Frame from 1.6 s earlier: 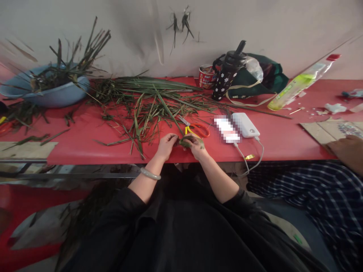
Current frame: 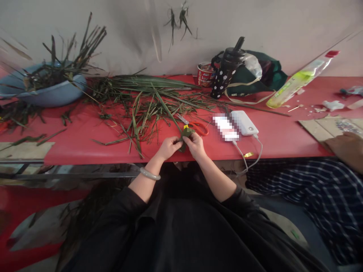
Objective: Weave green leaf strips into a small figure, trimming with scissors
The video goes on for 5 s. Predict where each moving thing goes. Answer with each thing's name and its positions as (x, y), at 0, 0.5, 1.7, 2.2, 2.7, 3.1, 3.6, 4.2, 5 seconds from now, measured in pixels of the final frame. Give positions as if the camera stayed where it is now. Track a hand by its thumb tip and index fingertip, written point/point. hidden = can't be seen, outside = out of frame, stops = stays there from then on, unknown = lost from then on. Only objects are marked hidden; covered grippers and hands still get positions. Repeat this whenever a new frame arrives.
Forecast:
green woven leaf figure: (184, 137) (181, 144) stops

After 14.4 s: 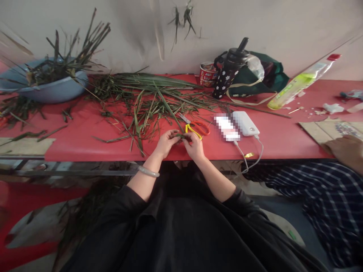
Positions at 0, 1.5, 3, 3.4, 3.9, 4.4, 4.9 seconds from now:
green woven leaf figure: (180, 136) (180, 137) (180, 136) (179, 136) (178, 137) (174, 136) (170, 135)
left hand: (180, 138)/(178, 133) (181, 139)/(181, 137) (180, 137)/(180, 136) (180, 138)/(180, 135) (179, 139)/(179, 136) (176, 136)/(175, 133) (173, 134)/(171, 132)
right hand: (184, 139)/(183, 137) (184, 140)/(183, 138) (184, 138)/(182, 138) (184, 138)/(182, 139) (183, 138)/(182, 139) (193, 134)/(196, 127) (198, 133)/(199, 128)

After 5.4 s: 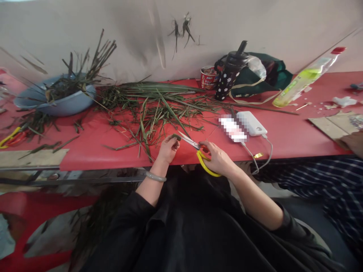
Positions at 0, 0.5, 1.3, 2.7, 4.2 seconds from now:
scissors with yellow and red handles: (200, 150) (201, 154) (201, 153) (203, 152) (196, 129)
right hand: (201, 156)/(199, 145) (200, 161)/(199, 150) (201, 160)/(200, 149) (201, 157)/(200, 147) (186, 138)/(184, 135)

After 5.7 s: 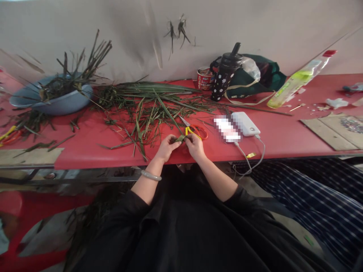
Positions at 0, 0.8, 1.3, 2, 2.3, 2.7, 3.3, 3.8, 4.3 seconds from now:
green woven leaf figure: (180, 139) (181, 139) (183, 139) (187, 137) (184, 135) (184, 137) (185, 137) (184, 135) (175, 140)
left hand: (181, 143)/(177, 140) (180, 144)/(176, 142) (178, 143)/(174, 139) (176, 140)/(172, 138) (175, 137)/(170, 137) (178, 139)/(175, 140) (181, 142)/(182, 142) (178, 139)/(179, 136) (175, 137)/(176, 136)
right hand: (185, 138)/(185, 139) (188, 136)/(191, 138) (194, 134)/(196, 136) (205, 130)/(207, 132) (195, 135)/(193, 134) (183, 139)/(182, 143) (184, 139)/(185, 140) (181, 143)/(180, 142) (179, 148)/(178, 149)

